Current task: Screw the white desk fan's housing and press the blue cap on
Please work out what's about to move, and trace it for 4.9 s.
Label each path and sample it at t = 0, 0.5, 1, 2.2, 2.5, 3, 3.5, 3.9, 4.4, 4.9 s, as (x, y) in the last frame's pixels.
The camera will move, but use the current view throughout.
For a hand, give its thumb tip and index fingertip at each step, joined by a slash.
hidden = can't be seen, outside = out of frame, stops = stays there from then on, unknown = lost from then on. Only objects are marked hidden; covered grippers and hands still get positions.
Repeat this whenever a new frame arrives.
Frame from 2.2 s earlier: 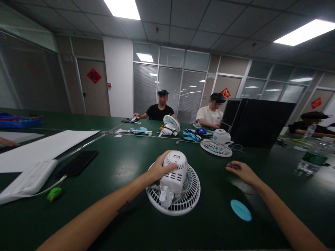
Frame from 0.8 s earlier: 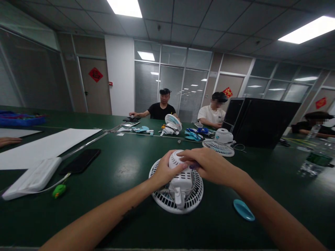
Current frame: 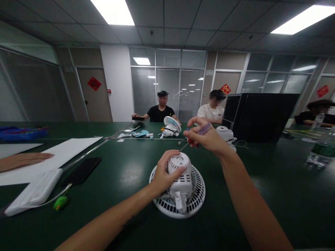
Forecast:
purple-handled screwdriver: (196, 136) (192, 143) (185, 136) (185, 139) stops
left hand: (183, 167)/(181, 155) (183, 167)/(182, 157) (184, 167)/(180, 152) (183, 168)/(178, 154) (183, 168)/(178, 153) (183, 167)/(181, 165) stops
right hand: (183, 134)/(189, 128) (184, 150)/(182, 137) (182, 136)/(182, 126) (182, 139)/(181, 126) (180, 142)/(178, 130) stops

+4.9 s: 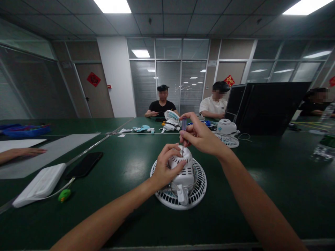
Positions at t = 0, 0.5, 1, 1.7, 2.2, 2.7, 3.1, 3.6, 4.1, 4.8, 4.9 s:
left hand: (184, 161)/(181, 160) (184, 161)/(183, 155) (184, 161)/(181, 156) (184, 155)/(184, 158) (184, 155)/(184, 158) (184, 155)/(186, 157) (185, 155)/(188, 156) (184, 154)/(189, 156) (184, 154)/(188, 156) (183, 155)/(186, 156) (183, 154)/(183, 156)
right hand: (180, 134)/(179, 122) (176, 136)/(176, 120) (181, 126)/(182, 124) (182, 124)/(176, 120) (183, 123)/(180, 121) (184, 124)/(177, 122) (183, 124)/(182, 124) (184, 125)/(175, 125) (181, 126)/(173, 119) (176, 130)/(174, 125) (177, 130)/(177, 129)

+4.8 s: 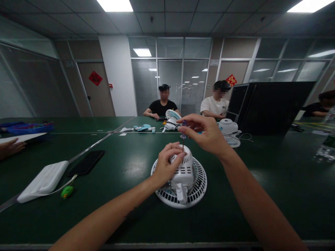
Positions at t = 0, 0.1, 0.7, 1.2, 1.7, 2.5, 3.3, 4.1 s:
purple-handled screwdriver: (184, 137) (185, 137) (189, 135) (202, 128) (259, 120) hidden (236, 175) (218, 166)
round blue cap: hidden hidden hidden (244, 201) (244, 201) (255, 203) (218, 175) (178, 144)
left hand: (184, 154)/(186, 156) (183, 153)/(184, 155) (184, 153)/(185, 157) (184, 155)/(184, 159) (184, 156)/(184, 158) (186, 160)/(178, 156) (187, 162)/(183, 147) (176, 146)/(184, 144)
right hand: (176, 129)/(175, 124) (178, 129)/(178, 128) (182, 133)/(177, 121) (193, 116)/(196, 107) (252, 88)/(259, 85) (249, 199)/(249, 189) (220, 182)/(214, 170) (212, 165)/(211, 166)

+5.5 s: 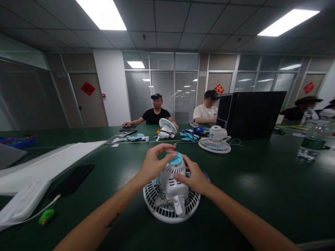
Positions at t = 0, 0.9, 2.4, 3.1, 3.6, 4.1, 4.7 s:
round blue cap: (175, 159) (174, 160) (172, 152) (174, 159) (175, 161) (174, 158) (172, 160)
left hand: (177, 155)/(176, 149) (176, 155)/(176, 152) (174, 148)/(175, 149) (177, 154)/(178, 156) (180, 156)/(179, 158) (178, 153)/(178, 155) (177, 156)/(176, 156)

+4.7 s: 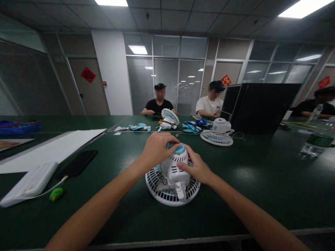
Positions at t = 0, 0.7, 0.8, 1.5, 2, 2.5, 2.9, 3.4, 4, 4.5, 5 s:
left hand: (181, 145)/(179, 145) (182, 146)/(181, 146) (182, 146)/(180, 146) (182, 145)/(179, 147) (182, 148)/(182, 148) (187, 152)/(181, 132) (182, 156)/(183, 135) (183, 152)/(185, 138) (182, 148)/(182, 147) (180, 149)/(185, 146) (179, 148)/(185, 145)

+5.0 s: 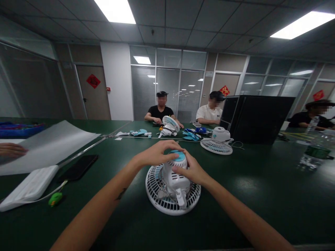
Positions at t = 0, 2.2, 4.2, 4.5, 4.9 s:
white desk fan: (173, 184) hidden hidden (254, 177) hidden
round blue cap: (177, 156) hidden hidden (256, 151) hidden
left hand: (180, 156)/(186, 152) (150, 166)/(151, 165) stops

